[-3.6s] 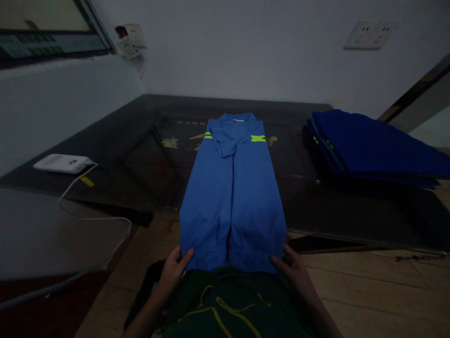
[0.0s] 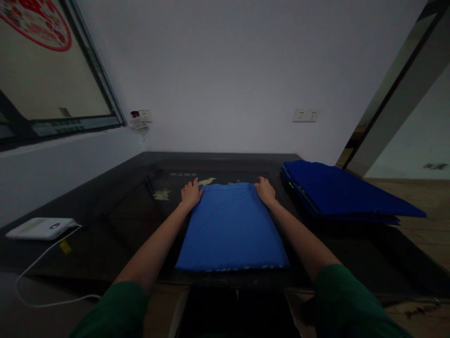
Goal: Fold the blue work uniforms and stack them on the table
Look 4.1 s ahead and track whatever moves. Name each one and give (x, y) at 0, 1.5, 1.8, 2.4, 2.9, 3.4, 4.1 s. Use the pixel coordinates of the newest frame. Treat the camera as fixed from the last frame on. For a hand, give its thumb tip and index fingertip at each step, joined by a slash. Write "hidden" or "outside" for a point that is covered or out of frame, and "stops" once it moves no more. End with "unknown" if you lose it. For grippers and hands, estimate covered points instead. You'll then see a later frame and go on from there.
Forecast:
left hand: (203, 189)/(199, 181) (200, 191)/(196, 190) (203, 188)/(202, 188) (200, 195)/(197, 184) (188, 253)/(189, 235) (183, 250)/(189, 240) (213, 246)/(217, 228)
right hand: (255, 185)/(256, 179) (257, 190)/(257, 186) (256, 193)/(255, 187) (259, 197)/(259, 191) (276, 248)/(269, 243) (286, 265)/(275, 252) (247, 256)/(251, 233)

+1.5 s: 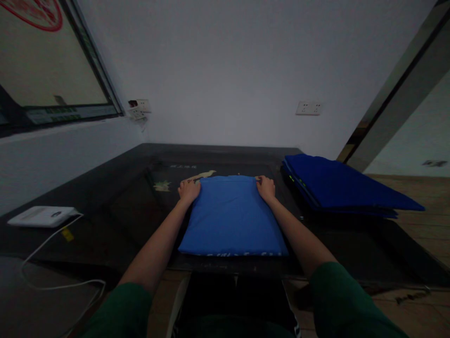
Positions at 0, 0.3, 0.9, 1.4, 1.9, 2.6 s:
left hand: (201, 183)/(196, 182) (203, 180)/(203, 180) (201, 186)/(198, 176) (189, 241)/(191, 224) (185, 238)/(190, 229) (214, 235)/(217, 218)
right hand: (257, 182)/(258, 179) (257, 185)/(256, 179) (260, 189)/(260, 184) (275, 238)/(269, 233) (285, 253)/(275, 242) (247, 245)/(251, 223)

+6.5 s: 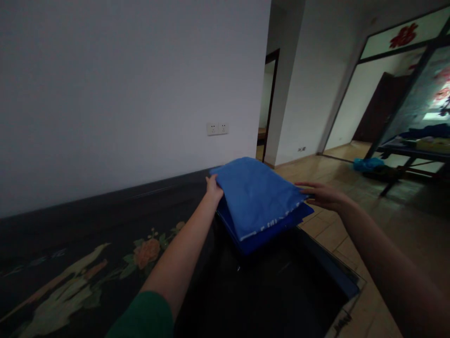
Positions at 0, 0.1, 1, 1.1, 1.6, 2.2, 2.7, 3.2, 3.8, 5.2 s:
light blue work jacket with reflective stripe: (256, 192) (255, 201) (256, 204) (254, 204) (255, 204) (250, 202) (256, 209) stops
right hand: (300, 195)/(295, 188) (299, 199)/(295, 193) (297, 203)/(293, 197) (278, 208)/(273, 200) (266, 224)/(256, 214) (280, 212)/(274, 207) (217, 240)/(212, 233) (149, 326)/outside (144, 332)/outside (145, 333)/outside

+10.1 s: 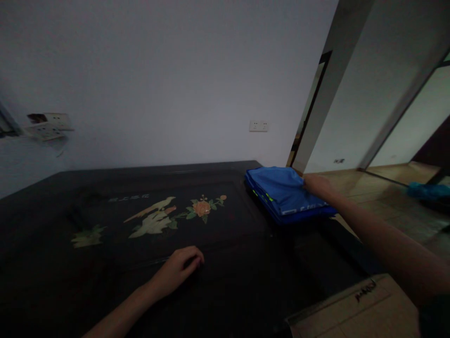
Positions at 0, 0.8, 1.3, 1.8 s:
light blue work jacket with reflective stripe: (285, 190) (290, 241) (244, 216) (227, 143)
left hand: (199, 258)/(202, 265) (241, 209)/(231, 192) (197, 153)/(185, 169) outside/(155, 42)
right hand: (304, 187)/(305, 187) (245, 117)/(255, 128) (270, 95)/(285, 113) (287, 12)/(305, 50)

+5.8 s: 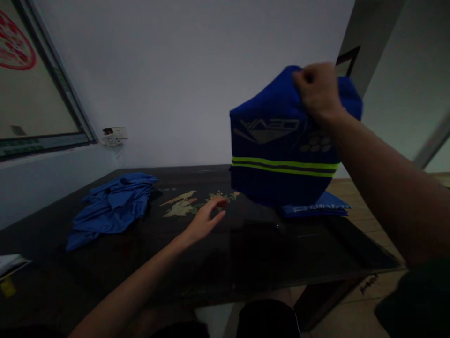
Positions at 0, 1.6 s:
dark blue work jacket with CEVA logo: (288, 141) (218, 208)
left hand: (224, 213)/(226, 202) (169, 111)/(158, 112)
right hand: (289, 86)/(294, 98) (270, 115)/(282, 117)

